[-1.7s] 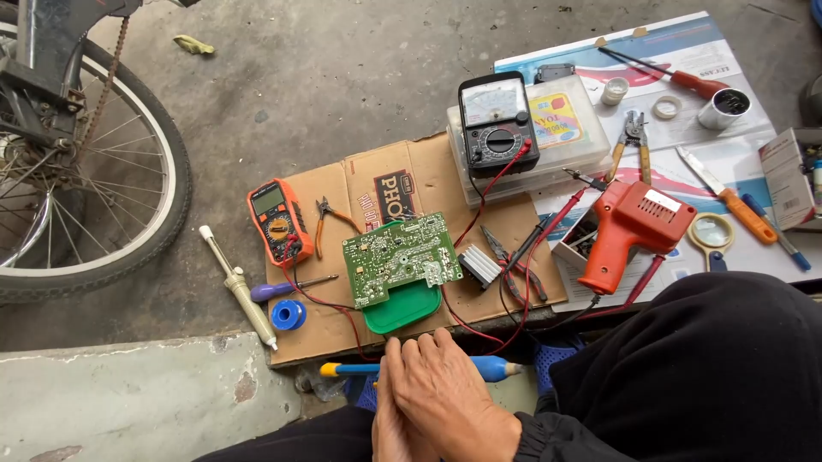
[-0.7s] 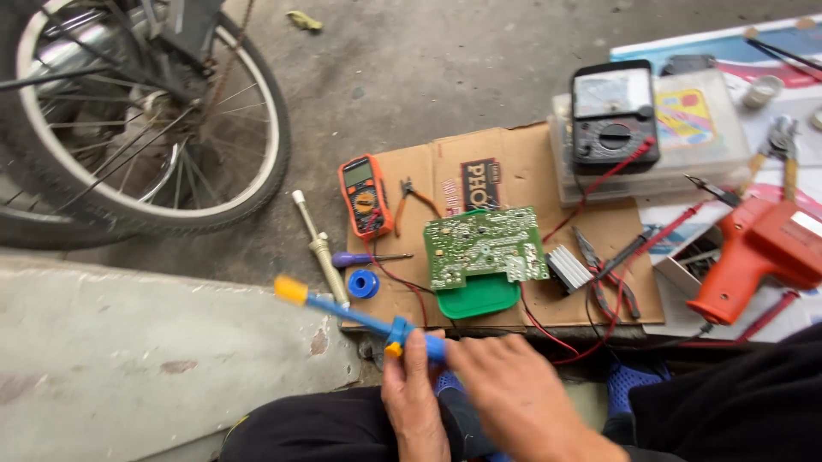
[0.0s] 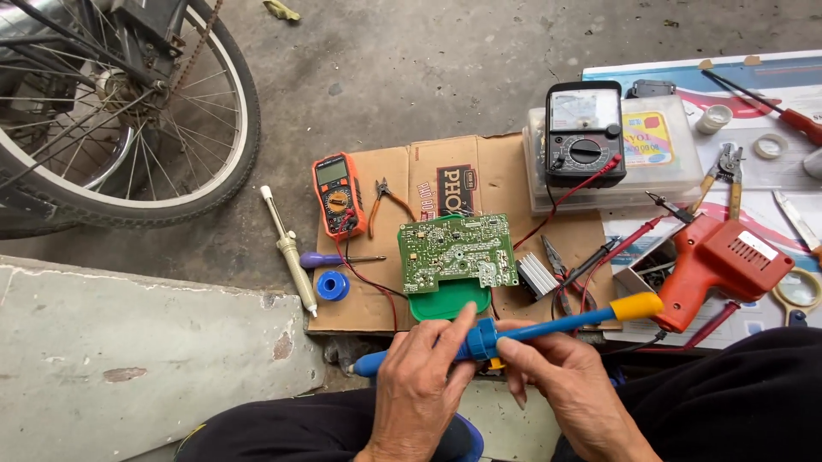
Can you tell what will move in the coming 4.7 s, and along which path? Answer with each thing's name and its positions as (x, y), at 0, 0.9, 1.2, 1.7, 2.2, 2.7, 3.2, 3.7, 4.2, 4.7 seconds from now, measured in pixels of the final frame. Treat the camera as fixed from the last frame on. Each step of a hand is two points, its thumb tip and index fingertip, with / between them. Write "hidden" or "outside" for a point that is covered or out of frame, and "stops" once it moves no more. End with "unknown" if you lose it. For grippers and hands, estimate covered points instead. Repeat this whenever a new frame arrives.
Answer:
blue desoldering pump plunger with spring and yellow cap: (485, 339) (511, 336) (509, 336) (509, 329) (503, 337) (515, 329) (519, 336) (523, 330) (530, 315) (565, 294)
blue desoldering pump barrel: (408, 358) (469, 361) (468, 364) (485, 365) (485, 373) (482, 370) (495, 374) (497, 369) (492, 369) (481, 398)
left hand: (469, 360)/(470, 305) (494, 366)/(466, 364) (500, 367)/(472, 368) (510, 358)/(489, 389) (517, 384)/(494, 402) (517, 360)/(508, 353) (530, 366)/(516, 388) (531, 363)/(513, 382) (524, 364)/(509, 391) (515, 392)/(490, 414)
right hand: (501, 345)/(487, 326) (516, 323)/(501, 318) (513, 327)/(500, 319) (501, 325)/(481, 318) (503, 335)/(480, 334) (522, 315)/(498, 312) (523, 319)/(498, 322) (530, 313)/(506, 315) (537, 297)/(512, 302) (575, 272)/(544, 280)

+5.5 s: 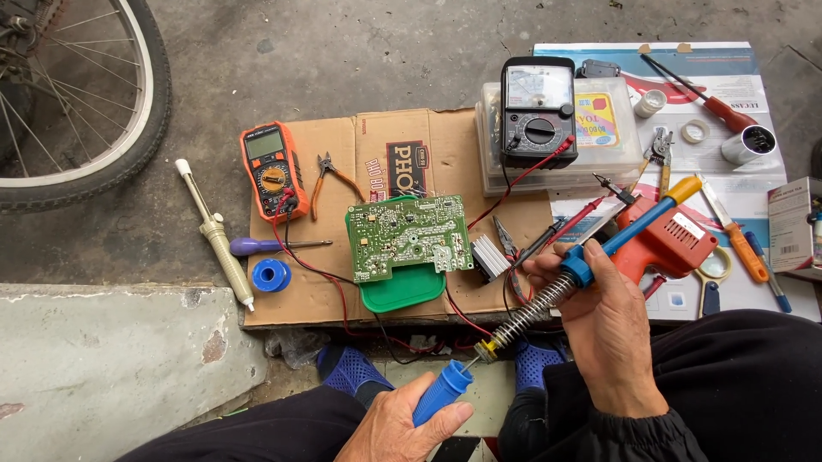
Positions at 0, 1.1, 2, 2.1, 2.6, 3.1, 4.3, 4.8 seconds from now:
blue desoldering pump plunger with spring and yellow cap: (578, 266) (568, 277) (549, 275) (552, 275) (596, 276) (611, 279) (549, 301) (519, 316)
blue desoldering pump barrel: (434, 403) (421, 370) (411, 377) (409, 376) (364, 351) (338, 257) stops
crumpled white tissue: hidden hidden hidden hidden hidden hidden (436, 330) (404, 342)
left hand: (465, 401)/(449, 409) (471, 349)/(455, 318) (430, 324)/(429, 326) (424, 322)/(432, 324) (382, 307)/(381, 307) (333, 298)/(321, 295) (417, 343)/(405, 345) (386, 347)/(383, 304)
right hand: (590, 243)/(565, 254) (586, 254)/(562, 259) (570, 256)/(538, 261) (573, 257)/(547, 262) (622, 259)/(589, 254) (640, 263)/(603, 263) (565, 288)/(538, 282) (535, 302)/(513, 294)

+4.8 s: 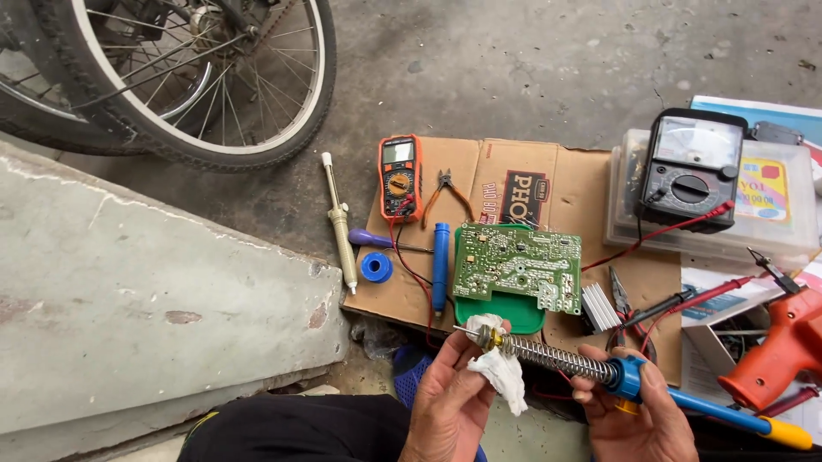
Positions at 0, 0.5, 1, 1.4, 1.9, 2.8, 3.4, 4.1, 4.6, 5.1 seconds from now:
blue desoldering pump plunger with spring and yellow cap: (624, 379) (615, 397) (562, 348) (517, 385) (521, 410) (503, 388) (584, 335) (544, 364) (542, 377) (530, 375)
crumpled white tissue: (498, 366) (466, 350) (459, 336) (486, 390) (469, 404) (447, 356) (427, 364) (489, 351) (482, 341) (490, 343)
left hand: (482, 364)/(483, 323) (456, 345)/(472, 312) (449, 323)/(446, 298) (486, 383)/(485, 341) (464, 370)/(483, 354) (466, 358)/(472, 332) (419, 353)/(425, 345) (481, 349)/(480, 316) (474, 331)/(478, 319) (482, 344)/(485, 317)
right hand: (647, 370)/(620, 353) (633, 402)/(612, 372) (597, 395)/(581, 386) (522, 408)/(511, 367) (533, 402)/(496, 410) (512, 376)/(477, 377) (550, 335)/(559, 303) (519, 358)/(513, 314) (523, 359)/(514, 309) (508, 366)/(497, 318)

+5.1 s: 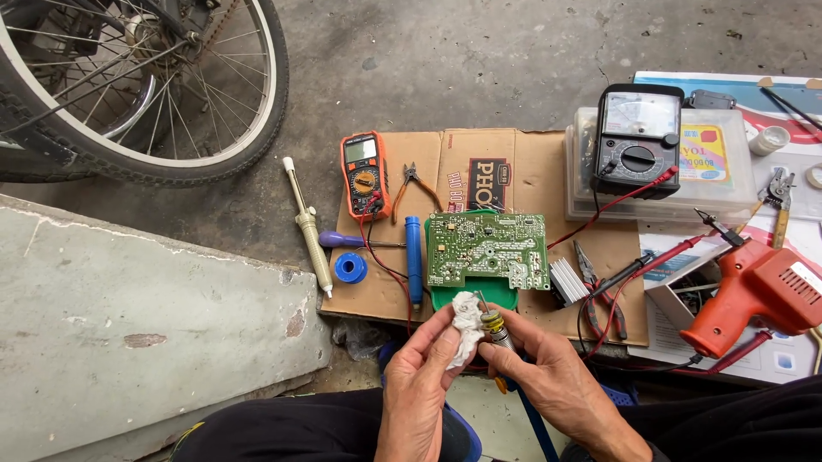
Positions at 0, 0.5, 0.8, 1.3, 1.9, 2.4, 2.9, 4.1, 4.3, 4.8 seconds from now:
blue desoldering pump plunger with spring and yellow cap: (506, 353) (487, 343) (491, 357) (493, 359) (564, 333) (576, 338) (568, 353) (531, 345) (531, 349) (529, 336)
crumpled white tissue: (465, 327) (474, 347) (470, 361) (471, 358) (479, 370) (524, 390) hidden (496, 389) stops
left hand: (457, 329)/(458, 304) (475, 343)/(473, 321) (468, 353)/(477, 341) (462, 345)/(485, 335) (492, 364)/(479, 375) (553, 330)/(556, 307) (582, 322)/(561, 312) (501, 304)/(507, 297) (505, 305)/(511, 299) (495, 287)/(515, 298)
right hand: (483, 348)/(470, 303) (491, 355)/(486, 302) (482, 380)/(470, 315) (483, 372)/(473, 306) (547, 320)/(546, 274) (564, 329)/(552, 290) (545, 340)/(535, 323) (536, 336)/(524, 293) (532, 340)/(518, 299) (524, 346)/(518, 298)

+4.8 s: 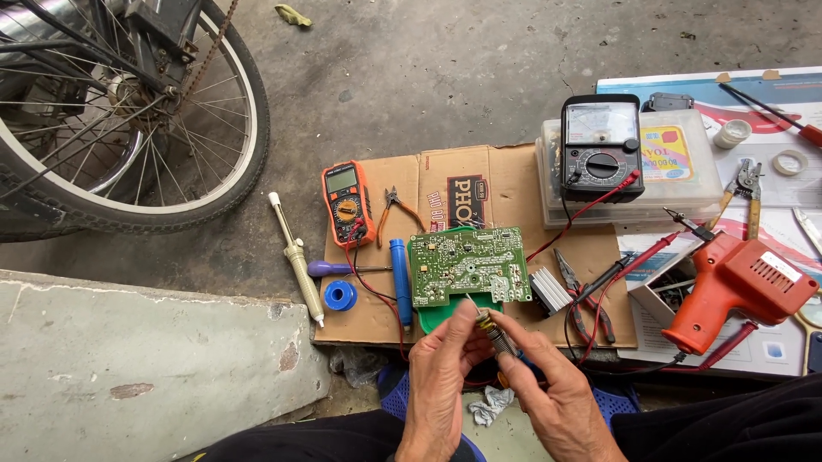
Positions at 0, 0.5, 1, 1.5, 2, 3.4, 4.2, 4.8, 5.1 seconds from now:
blue desoldering pump plunger with spring and yellow cap: (506, 352) (508, 367) (499, 357) (492, 355) (500, 358) (502, 374) (501, 376) (498, 369) (499, 367)
left hand: (468, 307)/(490, 315) (473, 330)/(484, 319) (472, 333)/(484, 319) (457, 319)/(480, 321) (464, 327)/(484, 322) (471, 337)/(472, 324) (469, 331)/(481, 316) (470, 332)/(486, 311) (474, 332)/(484, 309)
right hand: (503, 362)/(494, 314) (506, 357)/(491, 319) (497, 370)/(486, 323) (491, 369)/(483, 329) (499, 360)/(489, 324) (512, 352)/(478, 331) (506, 353)/(479, 328) (503, 360)/(494, 326) (501, 362)/(495, 325)

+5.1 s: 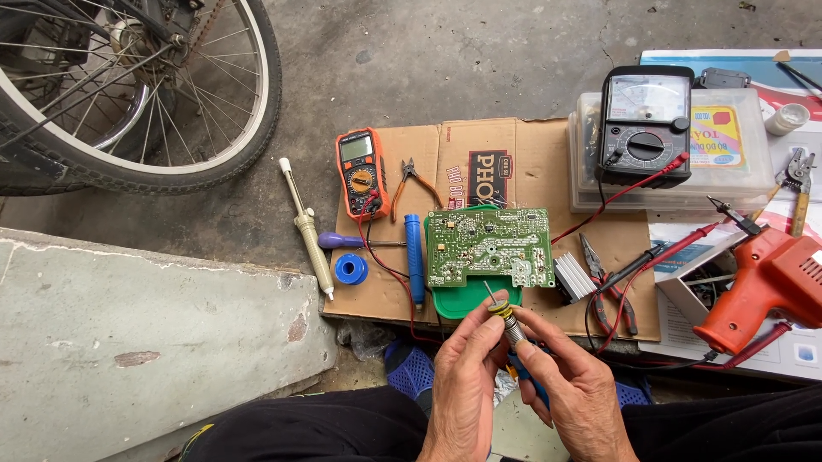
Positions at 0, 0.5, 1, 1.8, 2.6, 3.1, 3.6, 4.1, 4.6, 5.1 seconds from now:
blue desoldering pump plunger with spring and yellow cap: (520, 354) (518, 345) (518, 343) (518, 343) (517, 344) (519, 348) (517, 348) (514, 352) (510, 348) (501, 349)
left hand: (498, 318)/(508, 293) (498, 318)/(507, 296) (495, 318)/(506, 295) (495, 320)/(503, 293) (491, 317)/(507, 296) (491, 317)/(507, 295) (492, 320)/(496, 291) (486, 319)/(493, 301) stops
right hand: (522, 350)/(517, 310) (517, 350)/(513, 310) (514, 353)/(510, 312) (515, 351)/(511, 310) (511, 351)/(512, 311) (510, 353)/(510, 313) (506, 355)/(510, 310) (499, 356)/(509, 315) (501, 356)/(503, 316) (498, 347)/(495, 320)

